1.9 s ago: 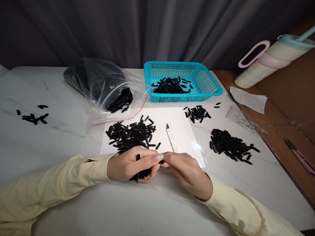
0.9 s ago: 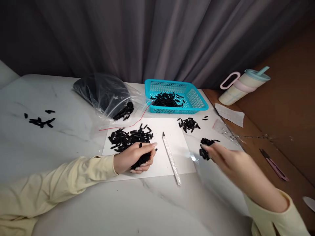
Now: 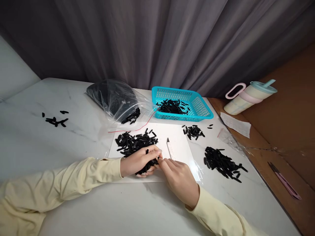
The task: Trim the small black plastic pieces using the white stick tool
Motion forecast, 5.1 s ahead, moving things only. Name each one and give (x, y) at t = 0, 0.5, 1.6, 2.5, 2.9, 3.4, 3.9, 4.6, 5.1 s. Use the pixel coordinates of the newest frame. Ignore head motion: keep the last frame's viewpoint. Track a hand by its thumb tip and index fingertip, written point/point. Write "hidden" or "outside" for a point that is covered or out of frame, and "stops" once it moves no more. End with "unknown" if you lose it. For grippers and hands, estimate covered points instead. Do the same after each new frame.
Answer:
right hand: (164, 164)/(159, 165) (171, 163)/(167, 165) (168, 163)/(164, 168) (168, 163)/(163, 167) (170, 163)/(162, 159) (171, 162)/(163, 159) (171, 162)/(164, 158) (170, 162)/(166, 157) (168, 164)/(166, 156)

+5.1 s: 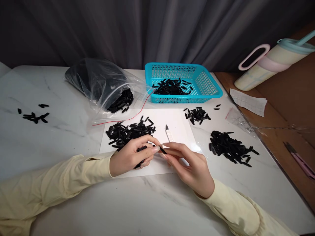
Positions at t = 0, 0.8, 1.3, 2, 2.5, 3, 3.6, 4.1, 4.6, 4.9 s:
white stick tool with blade tip: (171, 138) (171, 138) (171, 138) (171, 138) (171, 138) (184, 144) (210, 128) (214, 122) (182, 126) (181, 126)
handful of black plastic pieces: (139, 163) (136, 167) (138, 167) (142, 169) (141, 167) (141, 165) (141, 163) (141, 155) (138, 154) (140, 158)
small black plastic piece: (163, 150) (165, 161) (168, 158) (167, 159) (164, 154) (161, 151) (163, 148) (163, 151) (161, 149) (159, 151)
left hand: (158, 148)/(161, 149) (162, 160)/(171, 161) (163, 158)/(166, 166) (164, 155)/(154, 168) (162, 150)/(156, 162) (159, 147)/(152, 159) (159, 146)/(153, 158) (158, 149)/(155, 160) (155, 149)/(153, 158) (156, 155)/(156, 160)
right hand: (167, 156)/(164, 148) (161, 162)/(163, 161) (168, 157)/(169, 165) (162, 158)/(166, 165) (166, 158)/(171, 157) (184, 143)/(169, 127) (195, 126)/(192, 142) (183, 143)/(193, 142) (160, 154)/(164, 158) (161, 156)/(165, 159)

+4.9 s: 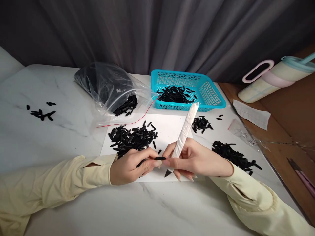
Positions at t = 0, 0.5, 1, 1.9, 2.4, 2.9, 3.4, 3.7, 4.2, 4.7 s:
white stick tool with blade tip: (184, 135) (205, 131) (227, 124) (234, 141) (235, 141) (232, 183) (231, 180) (230, 149) (225, 147) (224, 146)
handful of black plastic pieces: (141, 163) (139, 166) hidden hidden hidden (136, 169) (136, 167) (136, 169) hidden hidden
left hand: (157, 162)/(156, 167) (156, 160)/(160, 164) (155, 161)/(161, 162) (156, 163)/(158, 165) (157, 165)/(161, 165) (156, 162)/(160, 161) (157, 160)/(159, 159) (156, 161)/(159, 162) (155, 163)/(158, 165) (155, 163)/(159, 166)
right hand: (163, 164)/(166, 167) (173, 164)/(174, 165) (176, 162)/(178, 160) (174, 165)/(187, 167) (173, 163)/(185, 168) (176, 167)/(185, 179) (176, 166)/(180, 176) (174, 160)/(190, 167) (173, 164)/(188, 170) (173, 163)/(186, 169)

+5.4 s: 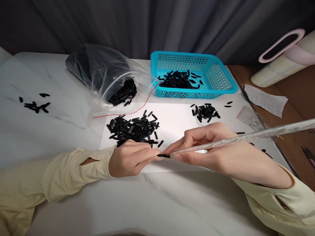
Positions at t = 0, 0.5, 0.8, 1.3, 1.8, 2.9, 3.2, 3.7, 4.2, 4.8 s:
white stick tool with blade tip: (244, 138) (216, 175) (200, 197) (208, 193) (210, 193) (248, 164) (247, 166) (235, 195) (233, 192) (248, 169)
small black plastic piece: (163, 155) (162, 153) (160, 148) (160, 147) (160, 146) (162, 152) (163, 153) (163, 152) (162, 151) (164, 155)
left hand: (157, 155)/(161, 158) (158, 154)/(155, 159) (157, 150)/(157, 154) (158, 150)/(158, 154) (157, 149)/(159, 152) (155, 152)/(161, 154) (157, 153)/(160, 156) stops

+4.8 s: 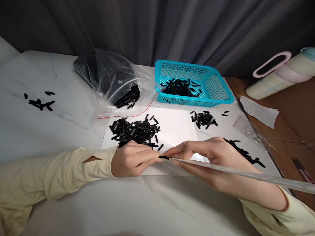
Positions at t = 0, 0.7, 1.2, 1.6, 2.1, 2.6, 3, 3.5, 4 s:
white stick tool with blade tip: (241, 173) (216, 198) (238, 182) (241, 180) (241, 191) (205, 197) (244, 155) (230, 133) (220, 133)
handful of black plastic pieces: (140, 162) (140, 163) (139, 163) (138, 164) (139, 164) (141, 154) (139, 160) (137, 164) (137, 165)
small black plastic piece: (164, 157) (163, 154) (163, 156) (164, 157) (164, 156) (161, 149) (163, 153) (164, 155) (163, 156)
left hand: (159, 157)/(161, 161) (159, 155)/(156, 162) (159, 157)/(162, 159) (158, 157)/(163, 159) (158, 158)/(164, 159) (161, 151)/(161, 156) (159, 155)/(165, 155) stops
right hand: (177, 159)/(180, 170) (180, 164)/(165, 163) (178, 157)/(175, 165) (178, 161)/(179, 170) (180, 165)/(173, 170) (181, 161)/(164, 164) (174, 152)/(190, 163) (172, 153)/(185, 158) (171, 154)/(184, 159)

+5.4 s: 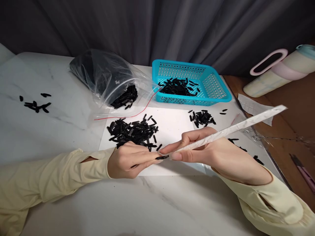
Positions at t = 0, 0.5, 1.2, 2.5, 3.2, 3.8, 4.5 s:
white stick tool with blade tip: (226, 132) (242, 144) (241, 148) (201, 195) (244, 163) (198, 168) (181, 160)
handful of black plastic pieces: (134, 166) (136, 167) (136, 167) (136, 156) (135, 159) (152, 128) hidden
small black plastic piece: (162, 157) (161, 158) (161, 158) (158, 148) (161, 153) (175, 122) hidden
left hand: (156, 159)/(164, 158) (156, 159)/(160, 163) (157, 159)/(159, 164) (156, 150)/(155, 157) (155, 155)/(167, 155) (174, 125)/(173, 129) (179, 71)/(177, 68)
right hand: (173, 156)/(186, 162) (171, 158)/(182, 166) (171, 158)/(181, 167) (175, 163)/(163, 162) (173, 151)/(184, 165) (183, 143)/(178, 139) (182, 141)/(175, 135)

